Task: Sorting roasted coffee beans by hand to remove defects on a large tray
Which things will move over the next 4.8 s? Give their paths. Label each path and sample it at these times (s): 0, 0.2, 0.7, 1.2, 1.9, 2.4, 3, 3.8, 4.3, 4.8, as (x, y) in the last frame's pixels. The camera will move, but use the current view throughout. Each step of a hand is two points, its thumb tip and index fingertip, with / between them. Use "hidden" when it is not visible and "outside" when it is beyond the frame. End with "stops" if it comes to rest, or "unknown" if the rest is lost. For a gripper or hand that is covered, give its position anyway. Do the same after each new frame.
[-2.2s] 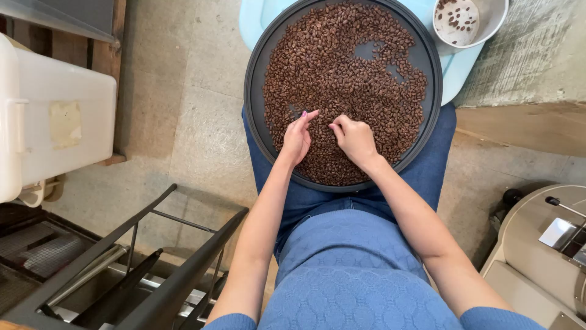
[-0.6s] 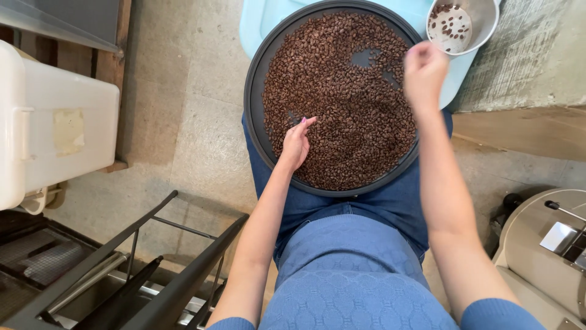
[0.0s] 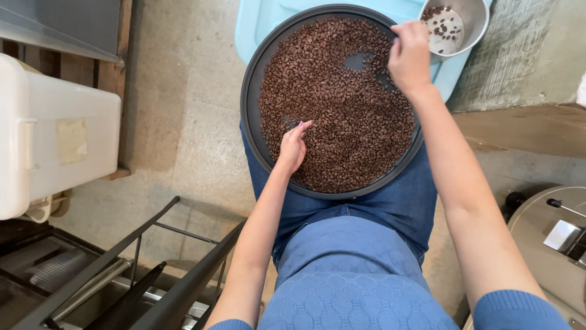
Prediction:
right hand: (399, 39)/(392, 29) (368, 53)/(371, 42) (308, 127)/(308, 111) (334, 152)/(329, 145) (337, 103)/(339, 100) (341, 104)/(344, 101) (343, 101)/(342, 101) (318, 128)/(316, 125) (334, 121)/(323, 116) (312, 134)/(309, 131)

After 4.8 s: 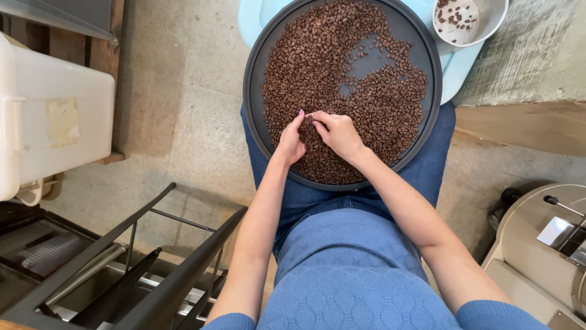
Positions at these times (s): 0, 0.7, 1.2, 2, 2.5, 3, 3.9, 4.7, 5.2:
left hand: (300, 111)/(315, 112) (303, 109)/(322, 110) (304, 112)/(321, 111) (306, 113)/(321, 112) (305, 113)/(320, 112) (316, 119)/(324, 115) (322, 138)/(312, 125) (335, 181)/(311, 129) (333, 142)/(325, 109)
right hand: (316, 123)/(312, 120) (344, 117)/(334, 120) (332, 127)/(328, 120) (331, 120)/(328, 117) (338, 122)/(337, 123) (343, 132)/(336, 137) outside (374, 151)/(405, 116) (334, 140)/(342, 109)

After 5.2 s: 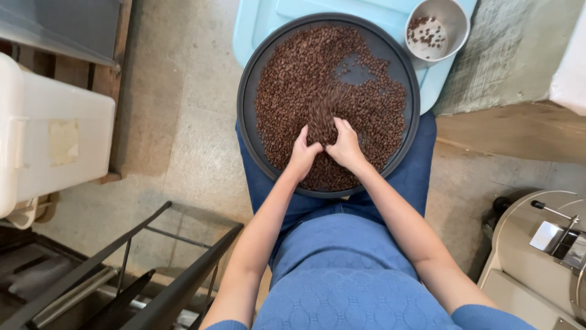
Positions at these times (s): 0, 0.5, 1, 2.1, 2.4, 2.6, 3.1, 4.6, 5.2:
handful of roasted coffee beans: (321, 130) (308, 141) (309, 141) (308, 141) stops
left hand: (322, 151)/(313, 121) (295, 121)/(301, 122) (295, 123)/(306, 119) stops
right hand: (324, 150)/(330, 120) (338, 133)/(334, 121) (320, 124)/(320, 116) (323, 121)/(318, 119) (308, 112)/(306, 105) (307, 112)/(306, 105) (317, 115)/(317, 114) (303, 119)/(302, 114) (322, 115)/(314, 116)

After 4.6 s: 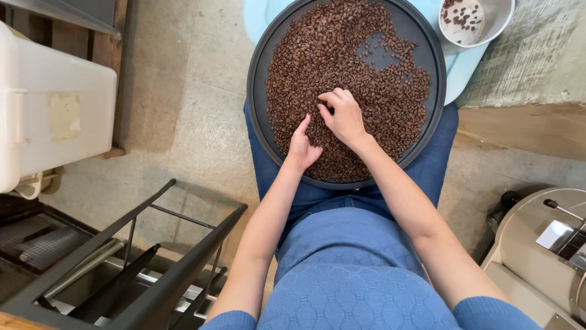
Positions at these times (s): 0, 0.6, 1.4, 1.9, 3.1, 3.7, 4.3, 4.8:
right hand: (321, 106)/(320, 100) (342, 102)/(333, 104) (336, 120)/(331, 117) (325, 122)/(318, 116) (313, 146)/(310, 141) (314, 143)/(316, 143) (367, 131)/(359, 129) (349, 128)/(347, 125)

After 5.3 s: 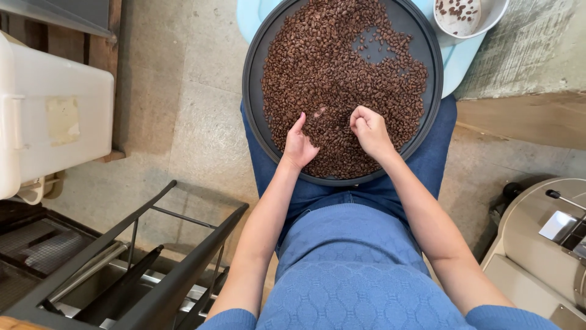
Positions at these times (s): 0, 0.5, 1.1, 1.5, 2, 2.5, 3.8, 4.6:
right hand: (358, 122)/(349, 128) (333, 112)/(325, 108) (332, 104)/(329, 106) (331, 110)/(320, 112) (319, 109)/(316, 103) (327, 106)/(324, 113) (335, 120)/(333, 109) (302, 98)/(295, 89)

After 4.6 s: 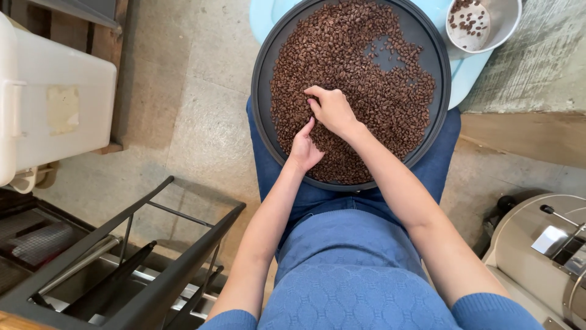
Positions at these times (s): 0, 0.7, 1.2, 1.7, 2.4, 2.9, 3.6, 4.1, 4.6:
right hand: (312, 102)/(305, 92) (323, 99)/(320, 94) (363, 123)/(355, 131) (332, 127)/(324, 121) (346, 140)/(340, 132) (369, 148)/(366, 138) (354, 142)/(351, 138) (343, 135)/(337, 132) (328, 148)/(324, 142)

